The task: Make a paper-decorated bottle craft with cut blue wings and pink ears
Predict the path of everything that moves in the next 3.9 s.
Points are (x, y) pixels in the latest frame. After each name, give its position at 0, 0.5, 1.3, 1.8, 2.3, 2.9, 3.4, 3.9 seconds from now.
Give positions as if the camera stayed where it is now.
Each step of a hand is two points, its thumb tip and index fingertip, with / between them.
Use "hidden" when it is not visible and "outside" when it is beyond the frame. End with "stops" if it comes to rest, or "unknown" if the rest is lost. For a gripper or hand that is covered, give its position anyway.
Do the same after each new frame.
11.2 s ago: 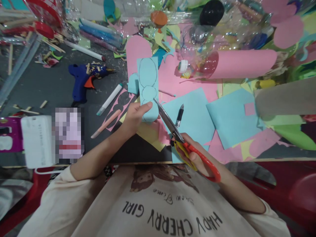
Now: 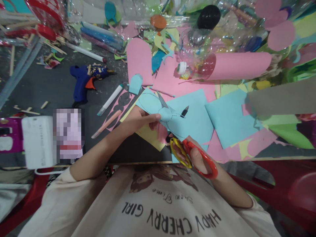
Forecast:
scissors with red and yellow handles: hidden hidden (182, 139) (181, 139) (180, 139) (183, 139) (179, 135) (171, 134)
light blue paper strip with drawn wings: (164, 115) (161, 116) (159, 123) (157, 125) (156, 133) (149, 129) (156, 120) hidden
left hand: (166, 117)/(155, 125) (158, 108)/(152, 118) (161, 114)/(150, 121) (159, 109)/(151, 118) (161, 115)/(149, 125) (162, 113)/(144, 122) (169, 113)/(158, 113) unknown

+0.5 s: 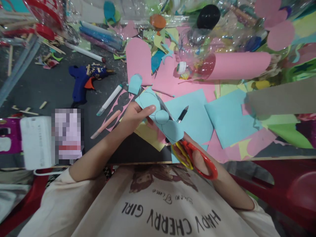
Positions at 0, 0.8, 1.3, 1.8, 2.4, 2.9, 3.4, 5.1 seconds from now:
scissors with red and yellow handles: hidden (181, 139) (181, 139) (180, 139) (183, 139) (179, 135) (171, 135) hidden
light blue paper strip with drawn wings: (161, 116) (159, 124) (157, 125) (155, 133) (149, 130) (155, 120) hidden (125, 98)
left hand: (157, 108)/(151, 118) (160, 114)/(150, 121) (158, 109)/(151, 118) (161, 115)/(148, 125) (162, 114)/(143, 122) (169, 113)/(158, 113) unknown

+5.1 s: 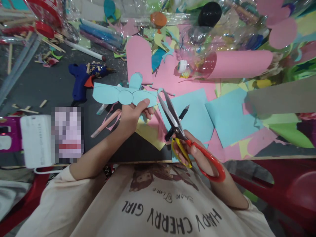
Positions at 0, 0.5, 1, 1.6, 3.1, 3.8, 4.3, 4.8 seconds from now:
light blue paper strip with drawn wings: (125, 97) (124, 100) (128, 102) (128, 98) (141, 92) (143, 90) (144, 90) (151, 95)
left hand: (152, 100)/(148, 108) (151, 102)/(149, 112) (154, 106)/(154, 116) (154, 104)/(151, 113) (156, 106)/(153, 118) (155, 107)/(149, 119) (153, 101)/(148, 115) (155, 107)/(148, 120)

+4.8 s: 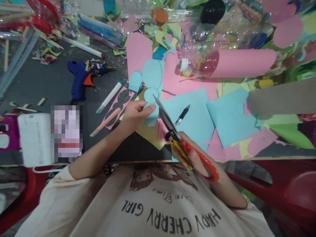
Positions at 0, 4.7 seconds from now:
light blue paper strip with drawn wings: (152, 94) (145, 100)
left hand: (156, 107)/(148, 120) (145, 100)/(140, 113)
right hand: (190, 152)/(170, 145) (179, 155)/(171, 151)

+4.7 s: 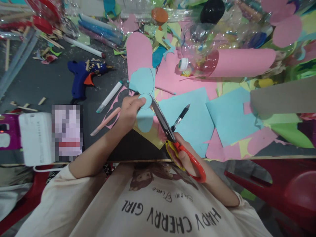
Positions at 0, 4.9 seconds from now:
scissors with red and yellow handles: (173, 139) (180, 140)
light blue paper strip with drawn wings: (145, 99) (160, 119)
left hand: (145, 99)/(140, 112) (159, 109)/(148, 117)
right hand: (179, 154)/(171, 150) (192, 151)/(166, 146)

